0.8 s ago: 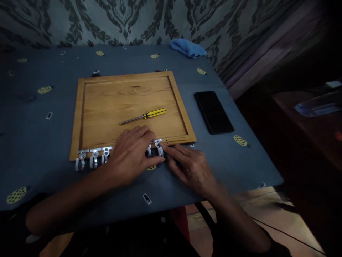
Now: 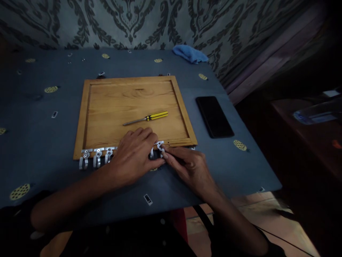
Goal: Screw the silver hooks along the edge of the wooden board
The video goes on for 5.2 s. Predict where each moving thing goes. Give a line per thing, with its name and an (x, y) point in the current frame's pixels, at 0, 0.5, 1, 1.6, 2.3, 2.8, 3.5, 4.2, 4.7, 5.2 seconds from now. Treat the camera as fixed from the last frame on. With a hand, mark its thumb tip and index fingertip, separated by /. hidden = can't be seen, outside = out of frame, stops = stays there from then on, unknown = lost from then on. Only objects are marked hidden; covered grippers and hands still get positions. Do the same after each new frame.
right hand: (163, 153)/(158, 149) (164, 153)/(159, 148) (164, 153)/(159, 148) (164, 154)/(158, 147) (175, 151)/(167, 150) (172, 153)/(164, 150) (168, 154)/(160, 143) (171, 153)/(159, 144) stops

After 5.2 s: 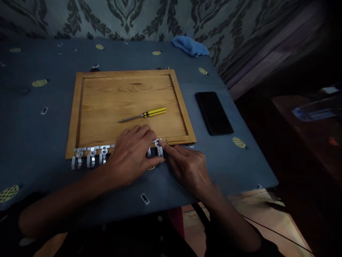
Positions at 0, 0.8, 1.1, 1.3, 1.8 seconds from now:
silver hook rail: (117, 150) (117, 149) (119, 149) (122, 149) (126, 147)
left hand: (161, 157)/(154, 144) (160, 157)/(154, 145) (161, 157)/(155, 144) (163, 159)/(155, 143) (166, 159)/(158, 137)
right hand: (169, 151)/(157, 142) (172, 152)/(160, 141) (171, 151)/(159, 143) (175, 148)/(162, 141) (148, 117)/(152, 123)

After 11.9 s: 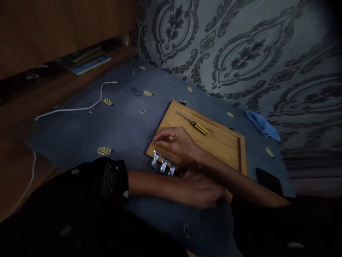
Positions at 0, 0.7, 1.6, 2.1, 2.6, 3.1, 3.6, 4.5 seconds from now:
left hand: (218, 203)/(218, 189) (217, 206)/(214, 187) (212, 204)/(209, 187) (210, 205)/(208, 186) stops
right hand: (156, 142)/(152, 143) (178, 146)/(175, 147) (221, 175)/(217, 174) (227, 189)/(226, 190) (222, 190)/(220, 190) (224, 192)/(224, 195) (227, 194)/(225, 187) (222, 189)/(222, 184)

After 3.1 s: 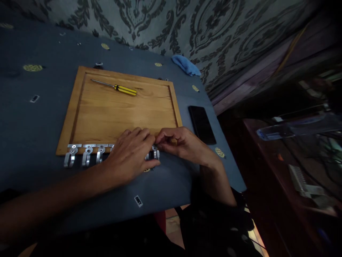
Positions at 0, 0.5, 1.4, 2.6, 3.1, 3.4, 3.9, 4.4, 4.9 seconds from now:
yellow and black screwdriver: (116, 87) (116, 87) (116, 87) (116, 87) (116, 87) (116, 87) (116, 87) (120, 90) (148, 81)
silver hook rail: (112, 150) (111, 150) (112, 150) (112, 150) (112, 149) (116, 150) stops
left hand: (155, 160)/(148, 148) (155, 160)/(150, 145) (155, 160)/(149, 147) (155, 160)/(148, 148) (155, 160)/(149, 147) (157, 162)/(151, 146) (160, 164)/(153, 144) (161, 165)/(152, 146) (158, 162)/(151, 146)
right hand: (157, 145)/(158, 147) (157, 146)/(157, 140) (153, 144)/(155, 139) (155, 146)/(160, 146) (157, 141)/(162, 141) (157, 128)/(160, 132) (136, 103)/(132, 88) (135, 99)/(131, 96) (155, 74)/(164, 75)

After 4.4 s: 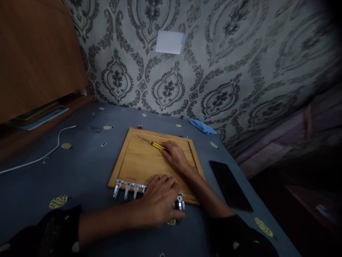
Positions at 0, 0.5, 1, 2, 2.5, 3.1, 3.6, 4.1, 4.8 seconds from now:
yellow and black screwdriver: (152, 143) (175, 144) (188, 161) (198, 177) (195, 177) stops
left hand: (186, 222)/(176, 196) (182, 217)/(175, 196) (182, 215)/(175, 195) (181, 215)/(174, 195) stops
right hand: (162, 150)/(159, 147) (180, 141)/(185, 140) (187, 155)/(191, 154) (194, 172)/(194, 177) (188, 172)/(192, 180) (187, 172)/(191, 179) (187, 173)/(195, 183) (187, 173)/(193, 182) (195, 173)/(187, 170)

